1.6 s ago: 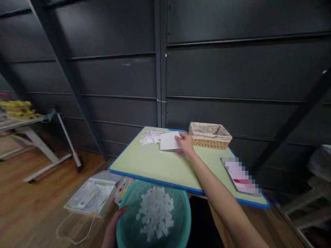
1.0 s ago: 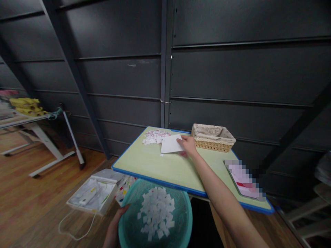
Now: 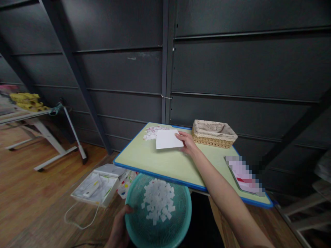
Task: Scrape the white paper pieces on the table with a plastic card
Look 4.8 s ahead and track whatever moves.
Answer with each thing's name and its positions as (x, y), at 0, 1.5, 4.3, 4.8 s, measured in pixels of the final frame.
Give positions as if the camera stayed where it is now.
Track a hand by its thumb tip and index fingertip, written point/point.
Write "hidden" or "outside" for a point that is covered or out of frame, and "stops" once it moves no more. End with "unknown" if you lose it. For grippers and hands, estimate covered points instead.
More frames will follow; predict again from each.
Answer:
white plastic card: (169, 139) (172, 133) (171, 137) (173, 137)
teal plastic basket: (158, 210) (166, 214) hidden hidden
left hand: (137, 208)/(138, 195) (149, 214)/(151, 214) unknown

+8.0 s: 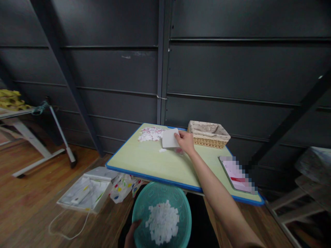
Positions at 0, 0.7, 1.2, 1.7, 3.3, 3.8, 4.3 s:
small cluster of white paper pieces: (162, 150) (162, 150) (161, 153) (159, 155) (158, 156) stops

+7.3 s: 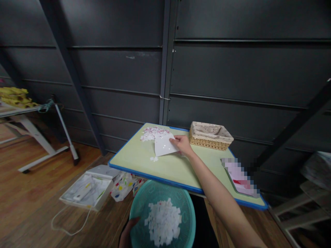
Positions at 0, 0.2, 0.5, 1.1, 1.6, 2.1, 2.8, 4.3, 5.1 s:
white plastic card: (165, 144) (167, 142) (166, 144) (169, 143) (164, 162) (162, 146) (168, 145) (163, 154) (170, 136)
teal plastic basket: (162, 218) (162, 217) (162, 217) (160, 216) (160, 215) (157, 215) stops
small cluster of white paper pieces: (154, 159) (154, 159) (154, 159) (154, 159) (160, 182) hidden hidden hidden hidden
left hand: (142, 213)/(146, 210) (137, 214)/(143, 210) (137, 215)/(142, 210) (137, 217)/(140, 208) (139, 208)/(139, 204) (134, 207)/(137, 205) (134, 208)/(138, 205) (131, 208)/(135, 203) (135, 213)/(138, 208)
right hand: (171, 140)/(170, 142) (172, 138)/(171, 139) (171, 139)/(171, 144) (174, 138)/(174, 144) (168, 152)/(170, 154) (168, 141)/(169, 145) (172, 140)/(174, 144) (167, 147)/(169, 149) (175, 135)/(173, 134)

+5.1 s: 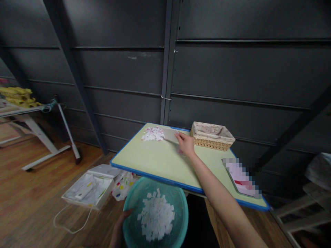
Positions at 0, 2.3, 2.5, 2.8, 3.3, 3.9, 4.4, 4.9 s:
white plastic card: (172, 136) (153, 137) (156, 138) (164, 141) (164, 145) (163, 152) (158, 159) (161, 142)
teal plastic basket: (156, 214) hidden (148, 211) (151, 211) (150, 209) stops
right hand: (176, 135)/(175, 134) (159, 134)/(160, 139) (161, 136)/(163, 141) (170, 138)/(170, 142) unknown

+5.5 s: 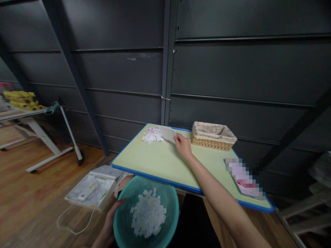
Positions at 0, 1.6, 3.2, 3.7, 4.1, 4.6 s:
white plastic card: (168, 135) (156, 144) (157, 153) (172, 131) (168, 135) (168, 135)
right hand: (175, 138)/(173, 135) (164, 145)/(166, 147) (165, 154)/(163, 151) (177, 134)/(177, 136) (174, 137)/(173, 136) (175, 137)/(175, 136)

